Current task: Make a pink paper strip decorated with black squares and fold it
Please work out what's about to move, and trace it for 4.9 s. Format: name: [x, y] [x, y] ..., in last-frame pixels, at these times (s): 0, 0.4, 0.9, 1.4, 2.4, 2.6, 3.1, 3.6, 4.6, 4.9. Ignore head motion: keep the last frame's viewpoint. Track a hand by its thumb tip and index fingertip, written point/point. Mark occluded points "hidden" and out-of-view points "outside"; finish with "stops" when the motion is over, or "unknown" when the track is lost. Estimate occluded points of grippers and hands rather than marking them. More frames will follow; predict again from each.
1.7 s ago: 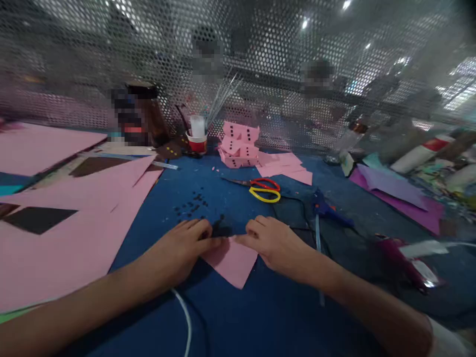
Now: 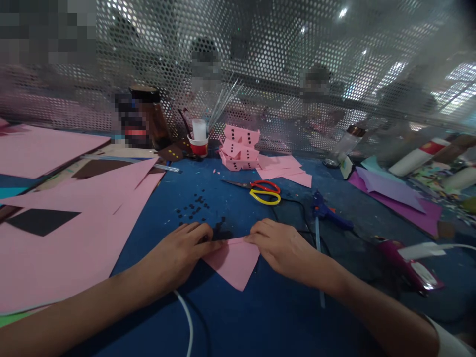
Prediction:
folded pink paper triangle: [234, 261] [236, 259] [236, 260] [233, 264] [234, 261] [235, 261] [236, 261] [231, 263] [230, 273] [231, 277]
scissors with red and yellow handles: [258, 189] [255, 190] [262, 187] [252, 217] [261, 218] [264, 217] [263, 217] [250, 221] [230, 227] [228, 229]
left hand: [199, 246]/[224, 246] [201, 245]/[221, 247] [202, 244]/[223, 247] [204, 244]/[223, 245] [201, 246]/[223, 247] [202, 246]/[224, 246] [203, 246]/[224, 246] [202, 243]/[218, 248] [202, 244]/[205, 243] [200, 245]/[203, 243]
right hand: [260, 244]/[249, 244] [266, 196]/[261, 188] [265, 192]/[265, 183] [236, 221]/[240, 231] [243, 224]/[249, 225] [247, 221]/[251, 222] [247, 222]/[252, 224] [233, 227]/[239, 229] [204, 241]/[219, 235] [204, 246]/[215, 239]

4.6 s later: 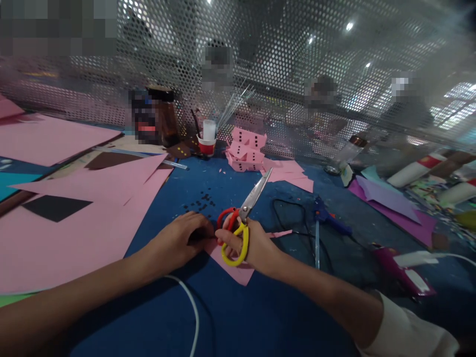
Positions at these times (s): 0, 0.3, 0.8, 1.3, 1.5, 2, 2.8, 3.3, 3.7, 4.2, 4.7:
folded pink paper triangle: [235, 267] [236, 270] [231, 262] [235, 258] [237, 257] [239, 256] [237, 257] [234, 258] [236, 256] stops
scissors with red and yellow handles: [239, 222] [237, 224] [246, 220] [257, 219] [258, 219] [264, 218] [257, 220] [251, 221] [259, 219] [266, 215] [268, 216]
right hand: [214, 234]/[227, 230] [213, 239]/[222, 234] [225, 226]/[232, 228] [237, 226]/[243, 229] [242, 227]/[248, 228] [252, 228]/[256, 231] [241, 231]/[246, 228] [230, 230]/[238, 232] [243, 226]/[249, 229] [254, 226]/[258, 235] [256, 227]/[260, 235]

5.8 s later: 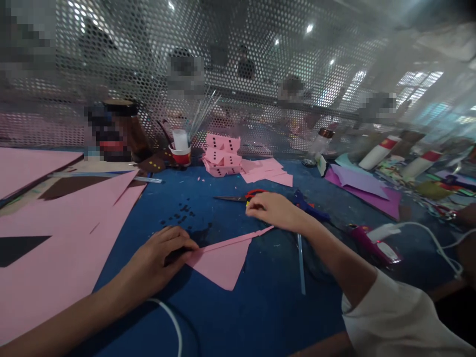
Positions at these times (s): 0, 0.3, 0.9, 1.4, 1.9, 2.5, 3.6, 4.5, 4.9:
folded pink paper triangle: [223, 261] [223, 261] [219, 261] [217, 267] [216, 271] [219, 272] [219, 269] stops
left hand: [193, 252]/[198, 251] [195, 252]/[200, 250] [192, 249]/[194, 252] [191, 254]/[199, 253] [195, 261]/[204, 261] [205, 283]/[212, 282] [206, 292]/[217, 289] [209, 305]/[221, 296] [211, 300]/[220, 296]
right hand: [250, 212]/[249, 215] [245, 236]/[245, 235] [243, 233]/[243, 234] [233, 317]/[232, 281] [232, 290]/[229, 286] [227, 280]/[227, 276] [232, 287]/[230, 281] [236, 282]/[229, 277] [234, 282]/[235, 280]

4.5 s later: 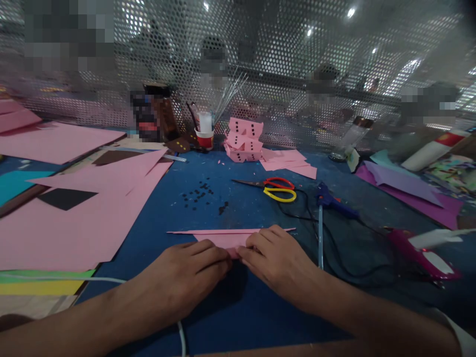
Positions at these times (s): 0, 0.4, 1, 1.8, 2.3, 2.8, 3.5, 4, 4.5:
left hand: [220, 273]/[232, 268] [222, 269]/[232, 268] [222, 268]/[235, 258] [222, 267]/[235, 257] [220, 267]/[236, 256] [222, 266]/[234, 259] [219, 266]/[229, 261] [214, 266]/[224, 261] unknown
right hand: [247, 259]/[242, 253] [246, 258]/[247, 257] [246, 257]/[247, 253] [246, 257]/[246, 252] [249, 256]/[247, 255] [250, 257]/[245, 255] [254, 271]/[245, 263] [261, 275]/[257, 271] [249, 254]/[249, 255]

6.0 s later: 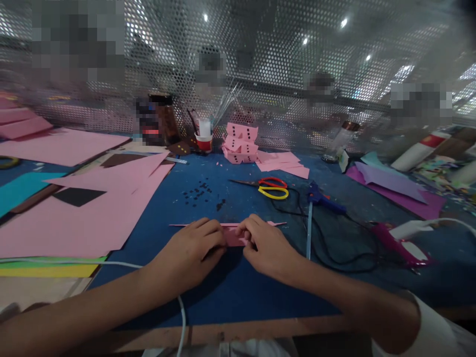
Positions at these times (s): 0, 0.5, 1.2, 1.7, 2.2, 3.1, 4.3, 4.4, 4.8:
folded pink paper triangle: [231, 235] [235, 236] [232, 237] [230, 237] [226, 236] [236, 236] [222, 208] [225, 210] [226, 211]
left hand: [223, 244]/[224, 251] [225, 240]/[225, 243] [214, 242]/[225, 240] [209, 244]/[222, 240] [208, 232]/[221, 229] [222, 236]/[232, 224] [216, 206]/[216, 213] stops
right hand: [253, 245]/[240, 236] [252, 243]/[241, 238] [252, 245]/[241, 239] [253, 244]/[242, 240] [250, 236]/[242, 235] [248, 224]/[248, 225] [276, 190]/[271, 181] [274, 192]/[269, 183] [276, 193]/[273, 182]

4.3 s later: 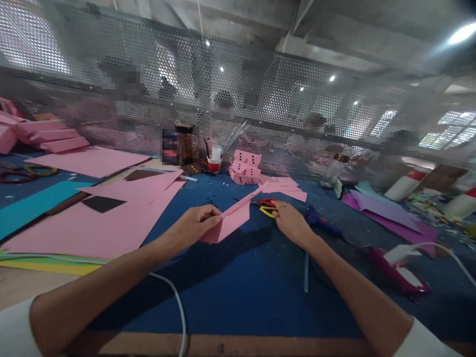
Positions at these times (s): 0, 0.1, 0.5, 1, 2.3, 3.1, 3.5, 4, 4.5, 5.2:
folded pink paper triangle: [230, 220] [232, 222] [233, 223] [229, 214] [215, 197] [218, 201] [221, 203] stops
scissors with red and yellow handles: [265, 206] [266, 206] [268, 209] [274, 200] [265, 231] [262, 238] stops
left hand: [225, 217]/[223, 225] [225, 218]/[224, 226] [225, 219]/[224, 225] [222, 212]/[222, 217] [207, 198]/[210, 199] [210, 200]/[213, 199] [213, 203]/[214, 203] stops
right hand: [277, 209]/[272, 201] [275, 211]/[271, 203] [277, 213]/[274, 203] [279, 209]/[280, 200] [262, 243]/[268, 243] [257, 249]/[267, 251] [257, 249]/[268, 253] stops

